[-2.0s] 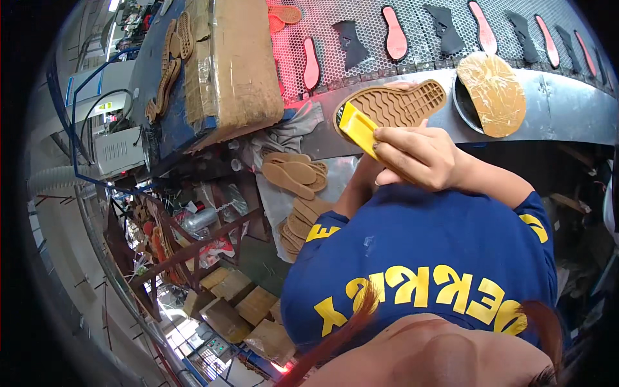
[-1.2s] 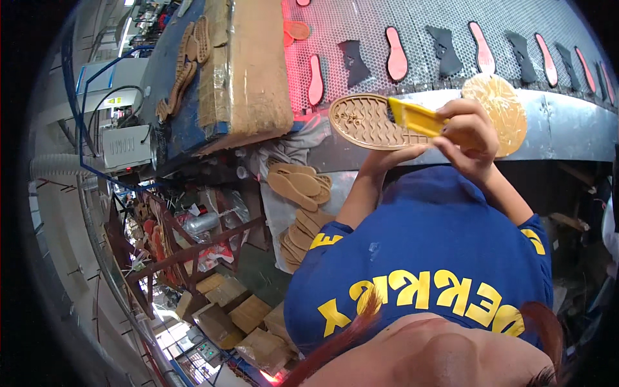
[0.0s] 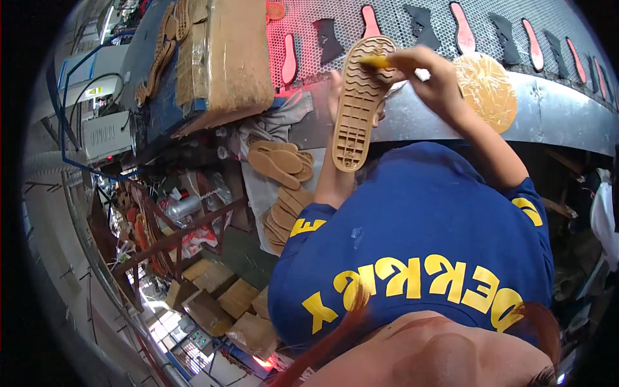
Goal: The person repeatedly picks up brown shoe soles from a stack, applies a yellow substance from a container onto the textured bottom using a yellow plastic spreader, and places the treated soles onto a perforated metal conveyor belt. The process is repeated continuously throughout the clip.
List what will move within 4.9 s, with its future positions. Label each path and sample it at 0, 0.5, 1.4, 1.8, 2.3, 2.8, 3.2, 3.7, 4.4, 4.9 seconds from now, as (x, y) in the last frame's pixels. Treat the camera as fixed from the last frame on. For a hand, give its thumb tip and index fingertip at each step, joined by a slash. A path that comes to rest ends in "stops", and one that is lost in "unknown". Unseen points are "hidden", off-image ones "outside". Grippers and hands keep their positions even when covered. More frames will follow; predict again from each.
yellow plastic spreader brush: (379, 62) (365, 96) (472, 95) (467, 100) (464, 107) (464, 105) (468, 94) (452, 55) (434, 68) (413, 100)
brown shoe sole: (360, 102) (361, 98) (280, 3) stops
brown shoe sole: (273, 169) (273, 169) (273, 169) (264, 165) (262, 155) (337, 89) (391, 85) (420, 85) (413, 90) (406, 77)
left hand: (326, 73)/(377, 68) (333, 64)/(380, 52) (321, 59)/(308, 58) (294, 152)/(272, 168) (276, 161)/(263, 168) (326, 103)/(336, 91) (370, 93)/(393, 90) (388, 90)/(419, 89) (376, 92)/(413, 93) (365, 76)/(406, 77)
right hand: (403, 68)/(391, 55) (388, 103)/(378, 91) (479, 98)/(478, 89) (470, 101)/(469, 96) (466, 108)/(467, 104) (466, 106)/(468, 101) (479, 95)/(474, 89) (461, 65)/(462, 57) (448, 81)/(447, 71) (421, 121)/(427, 104)

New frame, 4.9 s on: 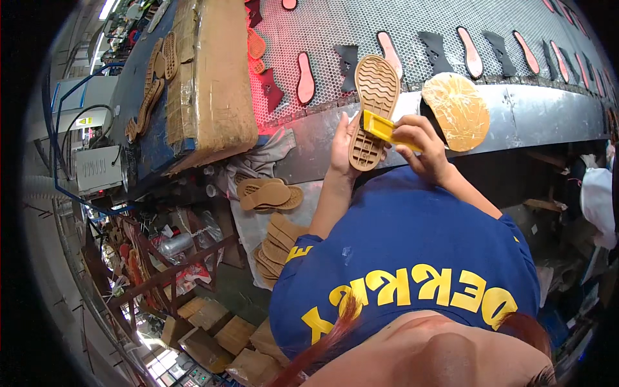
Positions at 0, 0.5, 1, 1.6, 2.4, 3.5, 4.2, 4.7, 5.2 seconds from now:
yellow plastic spreader brush: (385, 130) (379, 154) (371, 160) (440, 95) (431, 123) (393, 118) (353, 140) (337, 159) (337, 166)
brown shoe sole: (373, 111) (373, 112) (376, 117) (383, 125) (327, 128) (332, 145) (343, 138) (352, 131) (360, 133)
left hand: (340, 112)/(378, 108) (336, 110)/(376, 104) (333, 113)/(375, 108) (345, 111)/(389, 116) (342, 142)/(307, 104) (352, 163)/(354, 113) (352, 146)/(331, 104) (343, 129)/(335, 98) (335, 130)/(352, 105)
right hand: (394, 148)/(398, 131) (395, 170)/(395, 156) (396, 167)/(391, 156) (467, 92)/(455, 84) (430, 132)/(429, 125) (401, 146)/(404, 124) (361, 179)/(368, 147) (354, 200)/(355, 169) (366, 202)/(358, 172)

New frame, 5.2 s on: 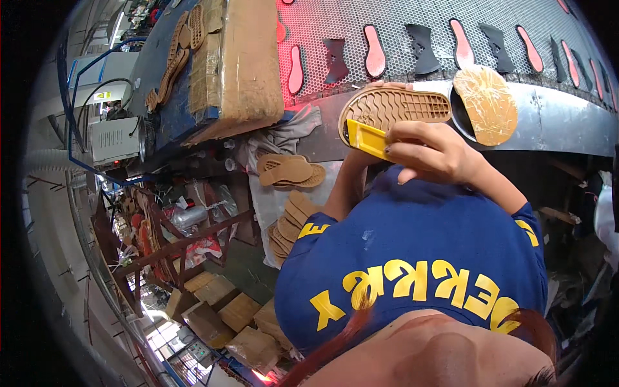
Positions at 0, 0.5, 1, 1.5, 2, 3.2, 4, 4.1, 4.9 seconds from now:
yellow plastic spreader brush: (371, 139) (434, 72) (378, 110) (401, 68) (374, 135) (478, 101) (464, 116) (460, 117) (458, 66)
brown shoe sole: (395, 110) (351, 101) (370, 103) (379, 107) (378, 101) (289, 30) stops
brown shoe sole: (287, 171) (287, 171) (287, 171) (287, 171) (287, 171) (263, 181) (364, 112) (369, 113) (410, 89)
left hand: (370, 105)/(388, 82) (316, 77)/(358, 63) (336, 69)/(391, 66) (344, 70)/(398, 66) (346, 70)/(396, 69) (303, 161)/(285, 167) (358, 115)/(350, 114) (366, 118)/(359, 119) (371, 93)/(414, 94)
right hand: (398, 180)/(394, 148) (445, 82)/(446, 66) (402, 118)/(393, 114) (422, 80)/(416, 68) (403, 139)/(388, 133) (489, 101)/(486, 96) (462, 121)/(463, 117) (460, 122)/(461, 117) (481, 71)/(473, 65)

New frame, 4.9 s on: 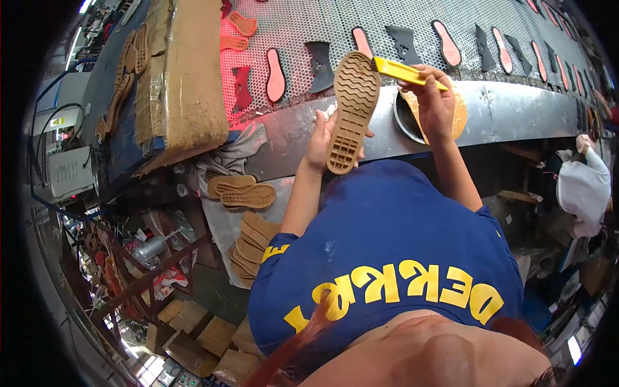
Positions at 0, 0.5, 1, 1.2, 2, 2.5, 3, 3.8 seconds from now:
yellow plastic spreader brush: (404, 74) (380, 78) (364, 108) (362, 118) (355, 156) (364, 153) (415, 119) (415, 100)
brown shoe sole: (352, 112) (360, 118) (352, 118) (350, 115) (351, 114) (361, 114) (294, 111) (300, 130)
left hand: (314, 109)/(358, 106) (319, 118)/(366, 114) (304, 114)/(358, 111) (302, 109)/(357, 106) (307, 99)/(356, 97) (317, 97)/(364, 99) (323, 115)/(300, 85) (337, 132)/(293, 97)
right hand: (429, 77)/(420, 72) (387, 93)/(390, 83) (385, 120)/(384, 109) (376, 137)/(379, 122) (380, 166)/(376, 154) (395, 140)/(389, 141) (416, 124)/(415, 120) (439, 116)/(430, 103)

